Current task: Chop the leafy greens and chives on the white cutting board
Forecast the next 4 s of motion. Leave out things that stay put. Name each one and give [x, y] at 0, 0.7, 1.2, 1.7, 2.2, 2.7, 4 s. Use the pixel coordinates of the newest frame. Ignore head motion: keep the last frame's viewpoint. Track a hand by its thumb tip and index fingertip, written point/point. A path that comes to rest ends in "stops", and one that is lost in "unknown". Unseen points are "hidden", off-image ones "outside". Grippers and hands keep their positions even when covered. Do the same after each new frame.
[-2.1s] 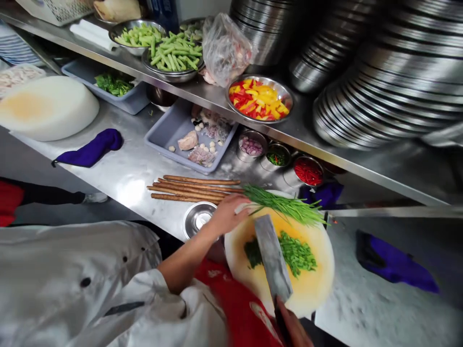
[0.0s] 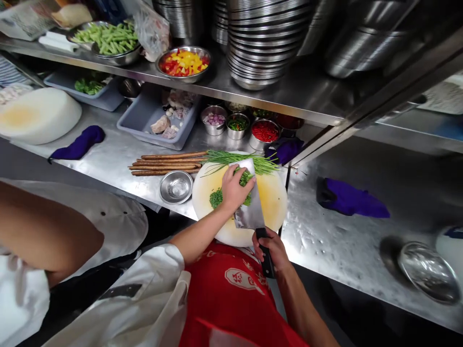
steel cleaver with black handle: [250, 202] [179, 185] [179, 184] [184, 191] [272, 218] [249, 228] [180, 206]
chopped leafy greens: [235, 188] [178, 185] [172, 185] [175, 187] [177, 187] [177, 187] [174, 183]
left hand: [252, 178]/[246, 170] [178, 178]/[178, 175] [180, 181]/[178, 180] [173, 179]/[174, 182] [212, 191]/[208, 183] [247, 212]/[235, 194] [185, 186]/[182, 181]
right hand: [256, 239]/[257, 241] [186, 210]/[186, 210] [186, 211]/[185, 210] [194, 219]/[195, 219] [271, 258]/[272, 258] [258, 259]/[259, 260] [187, 215]/[191, 214]

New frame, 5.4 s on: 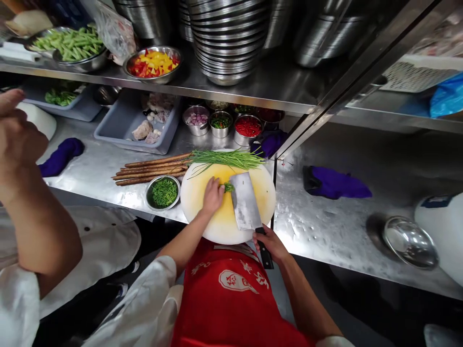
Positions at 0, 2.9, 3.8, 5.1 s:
steel cleaver with black handle: [246, 203] [235, 207] [226, 211] [231, 205]
left hand: [220, 186]/[218, 181] [159, 160]/[165, 160] [135, 123]/[139, 122] unknown
right hand: [252, 234]/[255, 234] [245, 234]/[244, 231] [222, 241]/[228, 236] [242, 227]/[245, 226]

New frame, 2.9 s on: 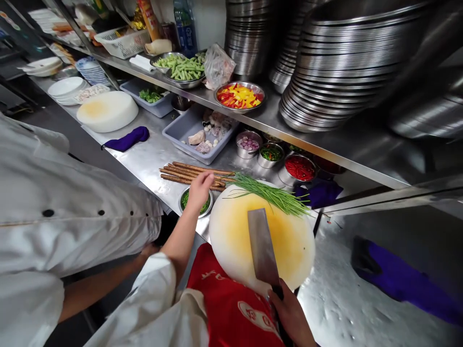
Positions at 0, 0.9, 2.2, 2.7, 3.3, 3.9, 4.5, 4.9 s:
steel cleaver with black handle: [263, 249] [251, 246] [259, 243] [265, 248] [262, 259] [299, 282] [344, 278] [334, 263]
bunch of long green chives: [271, 195] [271, 195] [271, 195] [271, 195] [271, 192] [261, 199] [251, 217] [251, 217]
left hand: [213, 176]/[216, 176] [196, 130]/[199, 130] unknown
right hand: [269, 287]/[267, 281] [242, 281]/[246, 276] [267, 276]/[269, 275] [267, 276]/[269, 271] [254, 288]/[255, 279] [284, 316]/[278, 313] [323, 318]/[330, 292] [317, 294]/[321, 280]

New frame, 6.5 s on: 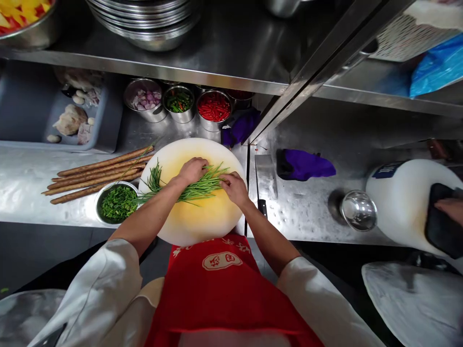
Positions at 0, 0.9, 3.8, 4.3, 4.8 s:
steel cleaver with black handle: [265, 179] [267, 180] hidden [262, 194] [262, 194]
left hand: [205, 170]/[207, 170] [203, 179]/[198, 165] [43, 164]/[44, 161] unknown
right hand: [223, 181]/[220, 177] [261, 196]/[258, 193] [45, 177]/[34, 172] [54, 182]/[55, 183] [203, 208]/[205, 205]

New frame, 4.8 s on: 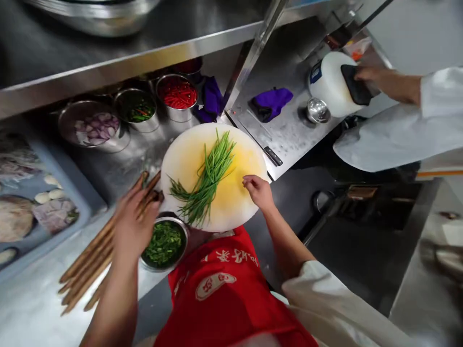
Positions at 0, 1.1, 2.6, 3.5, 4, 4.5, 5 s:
steel cleaver with black handle: [265, 143] [264, 117] [274, 155] [265, 128] [253, 131] [253, 140] [248, 143]
bunch of long green chives: [207, 180] [211, 173] [210, 170] [210, 178] [208, 175] [210, 177] [210, 179]
left hand: [182, 185]/[168, 176] [217, 184]/[210, 180] [219, 168]/[221, 166] [238, 168]/[221, 153] [239, 161]/[219, 149] [237, 163]/[218, 151] [238, 159]/[217, 151]
right hand: [246, 181]/[242, 180] [277, 149]/[274, 145] [279, 190]/[273, 180] [283, 156]/[271, 148] [284, 150]/[270, 143] [280, 153]/[266, 145] [282, 158]/[266, 151]

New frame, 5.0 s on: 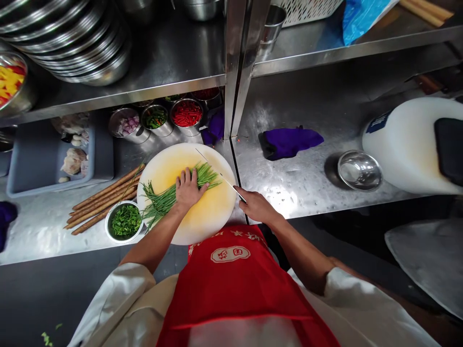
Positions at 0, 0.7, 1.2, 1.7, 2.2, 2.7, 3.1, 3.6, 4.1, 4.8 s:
steel cleaver with black handle: [218, 173] [221, 175] [225, 169] [225, 168] [223, 167] [226, 168] [227, 167] [226, 164] [224, 164] [217, 163]
left hand: [206, 184]/[193, 169] [201, 189]/[191, 172] [206, 184]/[194, 168] [190, 192]/[176, 180] [184, 209]/[181, 201] [186, 194]/[184, 193] [198, 182]/[195, 179] [196, 180]/[193, 183] [198, 176]/[197, 176] [210, 187]/[195, 171]
right hand: [241, 202]/[232, 188] [238, 205]/[229, 191] [240, 202]/[231, 186] [240, 199]/[232, 184] [239, 199]/[232, 187] [240, 201]/[234, 187] [242, 200]/[234, 187] [245, 196]/[234, 181] [244, 188]/[232, 177] [240, 186]/[228, 176]

